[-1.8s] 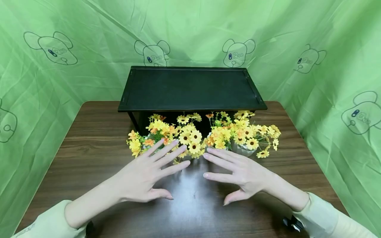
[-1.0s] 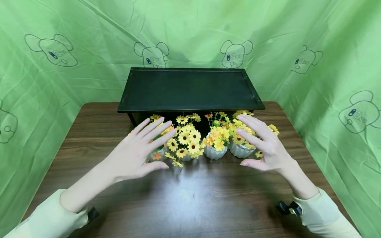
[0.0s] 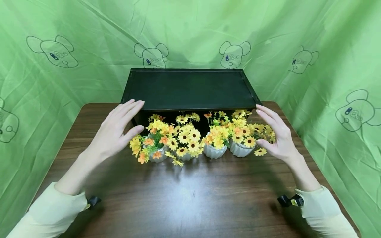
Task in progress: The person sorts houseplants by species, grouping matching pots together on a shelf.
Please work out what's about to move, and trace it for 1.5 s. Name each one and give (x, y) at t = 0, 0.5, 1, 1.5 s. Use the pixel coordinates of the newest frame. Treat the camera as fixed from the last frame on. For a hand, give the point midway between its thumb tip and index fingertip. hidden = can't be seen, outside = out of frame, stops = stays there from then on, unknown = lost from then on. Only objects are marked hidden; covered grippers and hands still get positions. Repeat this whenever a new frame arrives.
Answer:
left hand: (141, 114) (123, 103) (114, 102) (119, 106)
right hand: (258, 126) (266, 120) (272, 113) (276, 116)

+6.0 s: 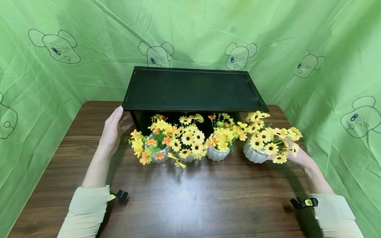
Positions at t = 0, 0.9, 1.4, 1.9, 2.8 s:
white ribbed pot of yellow daisies: hidden hidden (282, 129) (284, 112) hidden

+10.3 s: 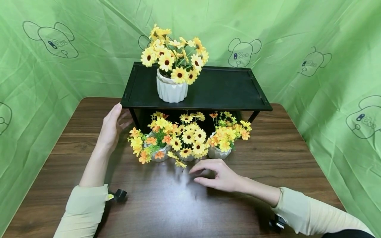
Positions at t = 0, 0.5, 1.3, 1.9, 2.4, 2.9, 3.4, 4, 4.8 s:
white pot of yellow daisies with twine bow: (190, 139) (190, 139) (190, 139) (190, 139) (190, 141) (190, 141) (190, 142) (189, 149) hidden
right hand: (192, 178) (198, 171) (193, 159) (186, 150) (188, 149) (188, 149) (189, 151) (188, 160) unknown

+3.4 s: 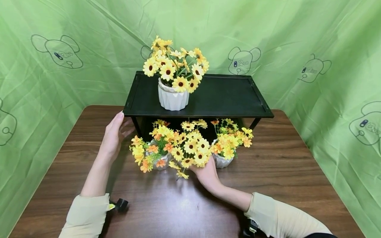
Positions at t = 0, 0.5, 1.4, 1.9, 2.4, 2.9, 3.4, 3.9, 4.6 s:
white pot of yellow daisies with twine bow: (192, 149) (191, 156) hidden hidden (234, 108) (242, 91) (238, 80) (233, 78) (228, 80)
right hand: (191, 157) (190, 167) unknown

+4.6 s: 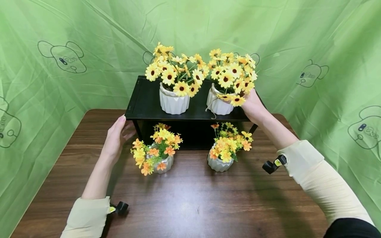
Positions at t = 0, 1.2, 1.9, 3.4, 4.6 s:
right hand: (228, 84) (228, 85) (232, 93) (262, 118) (235, 155)

